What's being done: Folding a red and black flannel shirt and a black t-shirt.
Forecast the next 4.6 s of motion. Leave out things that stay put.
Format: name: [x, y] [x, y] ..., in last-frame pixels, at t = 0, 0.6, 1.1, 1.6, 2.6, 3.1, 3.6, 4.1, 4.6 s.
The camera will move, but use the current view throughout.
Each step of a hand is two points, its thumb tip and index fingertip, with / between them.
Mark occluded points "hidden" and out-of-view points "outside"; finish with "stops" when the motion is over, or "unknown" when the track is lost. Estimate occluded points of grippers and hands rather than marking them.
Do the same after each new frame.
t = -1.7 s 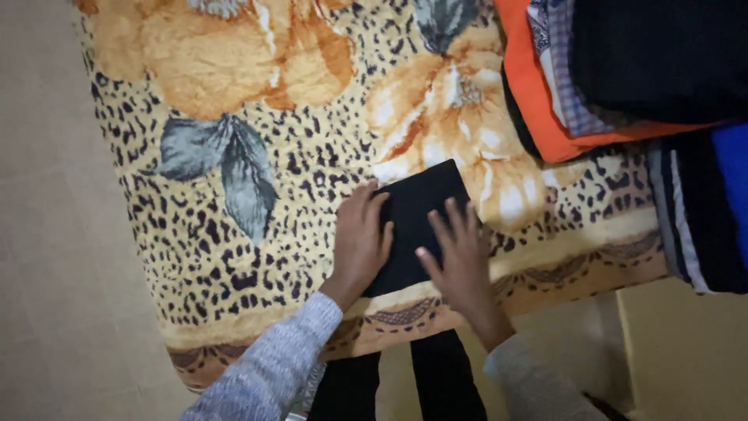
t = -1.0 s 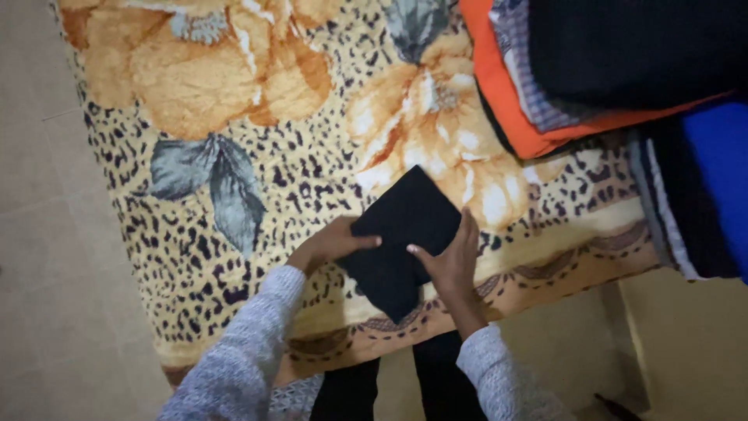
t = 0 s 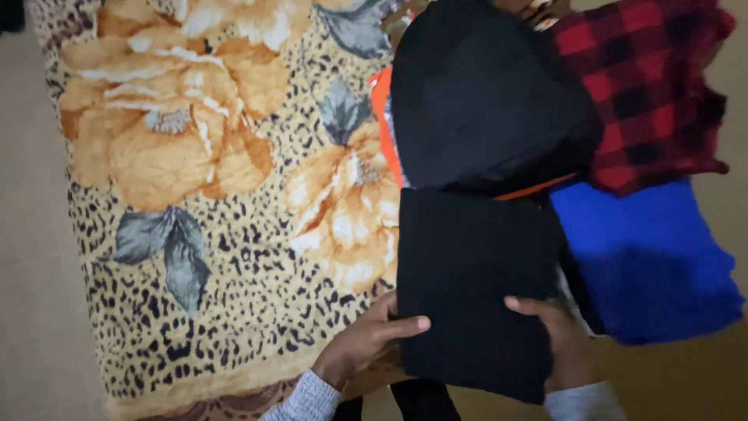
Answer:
folded black garment: [477, 290] [682, 277] [708, 251] [693, 242] [706, 263] stops
left hand: [427, 323]/[435, 287] [630, 274]/[612, 240] [666, 256]/[644, 241] [659, 245]/[638, 234] [374, 311]/[376, 300] outside outside outside outside
right hand: [518, 299]/[506, 286] [713, 280]/[694, 267] [730, 242]/outside [731, 217]/outside [452, 300]/[443, 284] outside outside outside outside

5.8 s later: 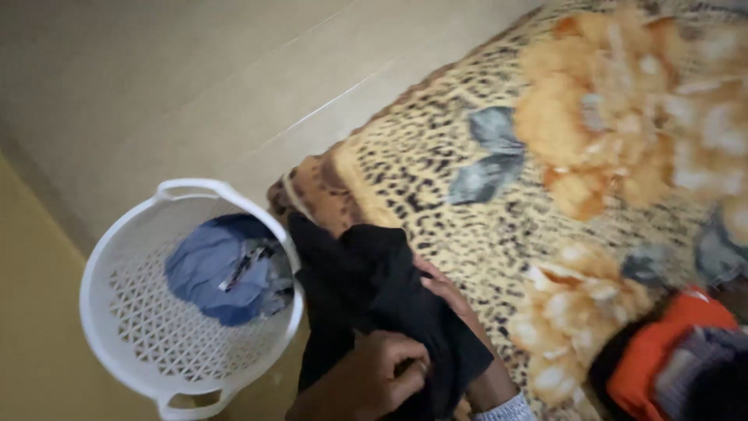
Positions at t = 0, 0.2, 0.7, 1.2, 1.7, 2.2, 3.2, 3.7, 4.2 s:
black t-shirt: [386, 310] [472, 331] [565, 344] [545, 308] [575, 321] [586, 367] [533, 319] [523, 281] [518, 286]
left hand: [419, 375]/[424, 361] [481, 334]/[465, 297] [597, 335]/[604, 320] [612, 390]/[611, 371] [637, 391]/[694, 338] [609, 363]/[627, 328] [599, 303]/[643, 324] [642, 261]/[677, 299] [634, 279]/[647, 322]
right hand: [429, 280]/[411, 260] [524, 315]/[502, 286] [687, 410]/[698, 377] [615, 402]/[664, 368] [723, 383]/[665, 332] outside [598, 352]/[579, 338] [650, 343]/[642, 330] [557, 302]/[565, 281]

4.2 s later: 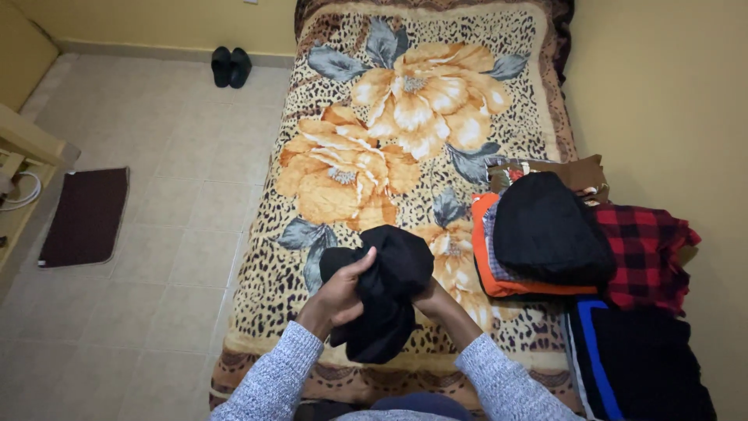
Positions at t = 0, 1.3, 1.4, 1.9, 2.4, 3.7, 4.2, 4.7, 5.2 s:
black t-shirt: [383, 290] [382, 277] [388, 279] [407, 268] [386, 276] [413, 280] [411, 281] [416, 275] [424, 262]
left hand: [371, 251]/[399, 260] [339, 251]/[344, 254] [341, 250]/[345, 250] [322, 235]/[319, 245] [357, 237]/[363, 246] [376, 264]/[390, 251] [367, 236]/[354, 235] [366, 293]/[364, 274] [329, 237]/[327, 229]
right hand: [394, 281]/[388, 265] [426, 262]/[408, 260] [438, 256]/[418, 257] [488, 238]/[476, 238] [450, 265]/[460, 244] [436, 230]/[440, 219] [419, 257]/[420, 252] [453, 226]/[457, 222] [471, 222]/[467, 216]

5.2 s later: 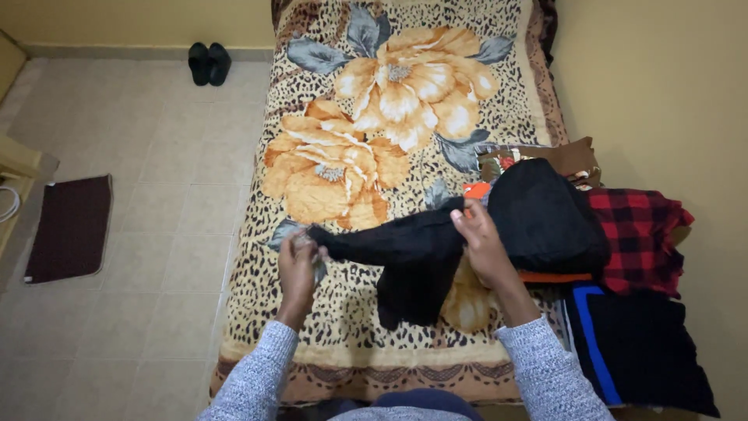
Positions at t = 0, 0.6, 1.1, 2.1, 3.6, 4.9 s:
black t-shirt: [411, 260] [384, 259] [330, 229] [319, 216] [375, 260] [372, 222]
left hand: [313, 242]/[311, 234] [374, 210]/[374, 194] [262, 149]/[263, 144] [232, 123]/[209, 130] [357, 245]/[353, 225] [248, 179]/[247, 186]
right hand: [455, 215]/[452, 208] [417, 237]/[409, 213] [389, 254]/[401, 228] [424, 259]/[412, 239] [435, 210]/[436, 209] [515, 169]/[518, 157]

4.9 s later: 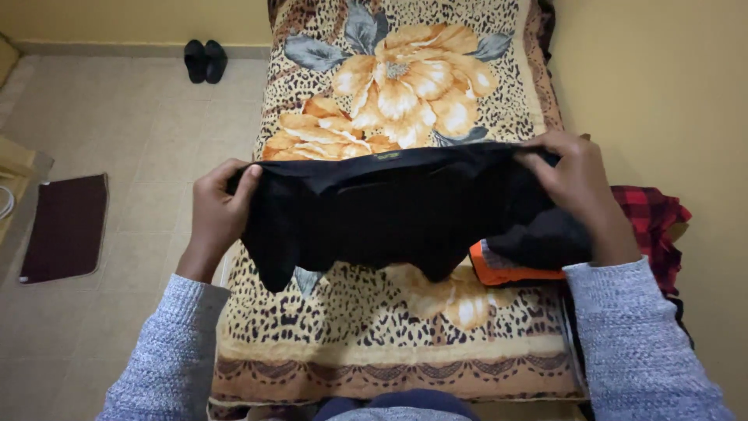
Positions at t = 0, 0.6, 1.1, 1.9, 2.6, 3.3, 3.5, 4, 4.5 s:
black t-shirt: [380, 214] [379, 248] [378, 270] [376, 250] [376, 257] [377, 248] [378, 249] [380, 257] [377, 259]
left hand: [257, 170]/[256, 178] [245, 197]/[243, 199] [284, 220]/[281, 216] [316, 217]/[302, 191] [302, 303]/[301, 300] [306, 329]/[300, 314] [290, 333]/[294, 332] [303, 359]/[290, 348] [311, 267]/[305, 269]
right hand: [523, 162]/[526, 150] [532, 188]/[530, 180] [482, 204]/[481, 199] [434, 220]/[432, 199] [443, 316]/[445, 306] [446, 336]/[448, 345] [457, 333]/[450, 341] [457, 340]/[464, 351] [384, 305]/[399, 273]

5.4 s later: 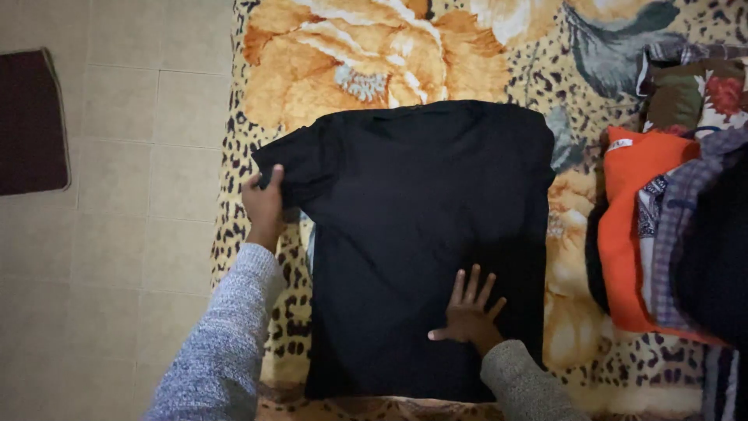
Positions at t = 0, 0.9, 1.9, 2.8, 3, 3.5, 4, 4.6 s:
black t-shirt: [427, 251] [429, 248] [424, 236] [429, 264] [432, 263] [431, 244] [430, 251] [428, 243]
left hand: [272, 169]/[266, 181] [271, 166]/[264, 172] [317, 157]/[310, 153] [423, 212]/[415, 169] [425, 218]/[411, 170] [470, 189]/[471, 182] [465, 180]/[470, 189] [433, 173]/[421, 175]
right hand: [425, 337]/[463, 270] [376, 134]/[377, 129] [350, 205]/[350, 172] [531, 178]/[522, 184] [535, 165]/[532, 174] [480, 175]/[485, 180] [489, 172]/[485, 173] [481, 184]/[478, 191]

